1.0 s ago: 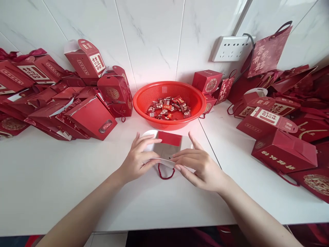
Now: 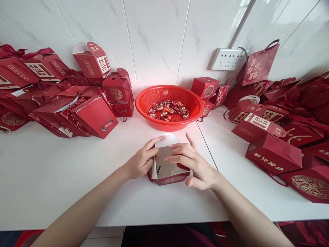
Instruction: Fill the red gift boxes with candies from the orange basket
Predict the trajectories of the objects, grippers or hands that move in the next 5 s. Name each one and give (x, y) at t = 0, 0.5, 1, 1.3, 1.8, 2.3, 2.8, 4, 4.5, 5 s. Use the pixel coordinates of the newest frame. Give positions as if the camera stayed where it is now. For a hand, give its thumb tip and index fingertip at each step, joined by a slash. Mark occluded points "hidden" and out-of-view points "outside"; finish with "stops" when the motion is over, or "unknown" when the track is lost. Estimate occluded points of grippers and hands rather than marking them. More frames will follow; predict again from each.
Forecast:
red gift box with cord handles: (170, 163) (164, 159) (165, 163) (165, 157) (165, 145) (164, 144) (164, 144) (170, 145) stops
left hand: (153, 158)/(156, 164) (150, 150)/(152, 154) (162, 190)/(166, 146) (161, 180)/(159, 134) (162, 155)/(152, 125) (158, 158)/(155, 130) (160, 160)/(155, 129) (163, 162)/(159, 126) stops
right hand: (190, 188)/(167, 164) (175, 153)/(186, 162) (179, 155)/(188, 166) (178, 149)/(186, 159) (182, 101)/(187, 108) (172, 107)/(173, 105) (177, 104)/(174, 104) (181, 111)/(180, 113) (164, 120)/(159, 119) (161, 111)/(153, 110)

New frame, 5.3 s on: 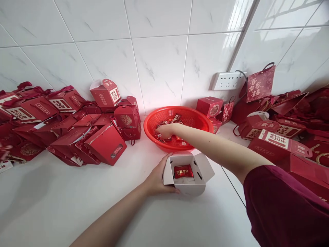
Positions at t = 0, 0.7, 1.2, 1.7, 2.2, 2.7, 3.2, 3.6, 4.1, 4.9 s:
red gift box with cord handles: (186, 174) (186, 173) (191, 179) (190, 177) (190, 176) (191, 176) (195, 183) (187, 168) (192, 182) (190, 180)
red and black wrapped candy: hidden hidden hidden hidden hidden hidden hidden hidden (194, 134) (193, 186)
left hand: (181, 196)/(172, 151) (180, 195)/(172, 151) (183, 205)/(174, 158) (183, 201)/(176, 154) (183, 202)/(176, 154) (183, 200)/(176, 153) (183, 198)/(178, 167) (182, 190)/(171, 150) (183, 203)/(179, 159) (182, 201)/(176, 157)
right hand: (164, 139)/(157, 137) (181, 137)/(172, 132) (187, 142)/(179, 139) (184, 141)/(183, 143) (184, 140)/(188, 143) (183, 140)/(189, 142) (183, 140)/(188, 143) (182, 141)/(186, 143) (195, 142)/(186, 134) (186, 139)/(182, 137)

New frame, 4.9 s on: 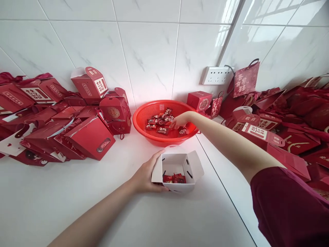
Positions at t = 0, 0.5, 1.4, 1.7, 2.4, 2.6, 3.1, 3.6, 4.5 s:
right hand: (175, 132)/(171, 131) (168, 141)/(169, 141) (178, 139)/(178, 139) unknown

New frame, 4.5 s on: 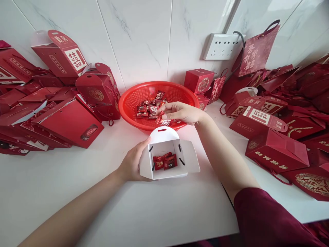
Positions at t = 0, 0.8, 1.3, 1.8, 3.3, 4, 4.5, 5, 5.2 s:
red gift box with cord handles: (167, 156) (167, 155) (167, 155) (167, 162) (169, 164) (164, 161) (165, 162) (167, 165) (163, 159)
red candy with white patterned label: (164, 121) (165, 121) (165, 121) (163, 120) (162, 155) stops
left hand: (158, 181)/(148, 139) (158, 179)/(149, 136) (158, 179)/(149, 136) (156, 183)/(148, 145) (157, 188)/(151, 146) (153, 167)/(140, 140) (148, 179)/(140, 163) (162, 180)/(141, 150) (156, 172)/(122, 139)
right hand: (162, 119)/(158, 115) (162, 118)/(157, 119) (162, 119)/(157, 119) (165, 129)/(157, 123) (177, 134)/(173, 130) (175, 157)/(171, 147) (166, 137)/(170, 139) (168, 132)/(176, 138) (172, 136)/(170, 136)

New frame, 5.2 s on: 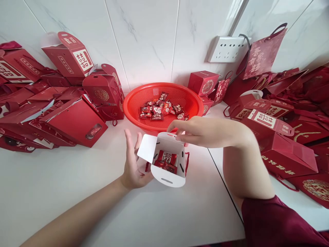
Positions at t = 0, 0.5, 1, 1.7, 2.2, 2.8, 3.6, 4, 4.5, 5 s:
red gift box with cord handles: (168, 160) (173, 157) (172, 169) (168, 165) (161, 164) (140, 172) (77, 35) (95, 59) (90, 53) (90, 53)
left hand: (160, 173)/(127, 138) (164, 179)/(165, 185) (162, 194)/(168, 180) (159, 186)/(164, 179) (145, 159)/(157, 152) (133, 181)/(138, 159) (88, 29)/(68, 16) (105, 53)/(78, 39) (154, 120)/(159, 93) (189, 196)/(198, 174)
right hand: (178, 137)/(175, 137) (176, 143)/(165, 142) (166, 136)/(172, 144) (178, 149)/(170, 148) (172, 146)/(166, 152) (181, 147)/(173, 142) (213, 124)/(202, 121) (213, 108)/(205, 112) (222, 104)/(212, 106) (318, 121)/(308, 116)

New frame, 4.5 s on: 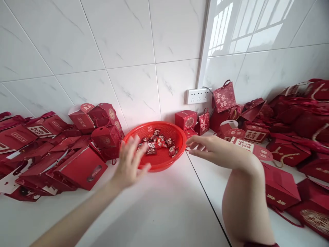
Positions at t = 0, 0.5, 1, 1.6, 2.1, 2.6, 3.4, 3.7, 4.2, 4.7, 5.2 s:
red hexagonal gift box with gold emblem: (280, 187) (280, 187) (277, 185) (192, 187) (196, 186) (194, 188) (183, 195) (182, 196) (180, 197) (179, 197) (176, 195)
left hand: (147, 162)/(147, 144) (185, 245)/(193, 215) (180, 239)/(187, 213) (168, 216)/(173, 203) (168, 214)/(174, 203) (170, 214)/(176, 204) (169, 214)/(173, 201) (169, 214)/(174, 200) (168, 213)/(175, 202) (168, 212)/(173, 201) (163, 205)/(166, 192)
right hand: (189, 150)/(187, 149) (266, 158)/(263, 151) (256, 178)/(288, 176) (212, 187)/(200, 179) (215, 182)/(204, 178) (211, 184)/(201, 181) (198, 190)/(193, 190) (197, 191)/(191, 191) (194, 192)/(190, 193) (194, 191)/(189, 193) (191, 192)/(186, 194)

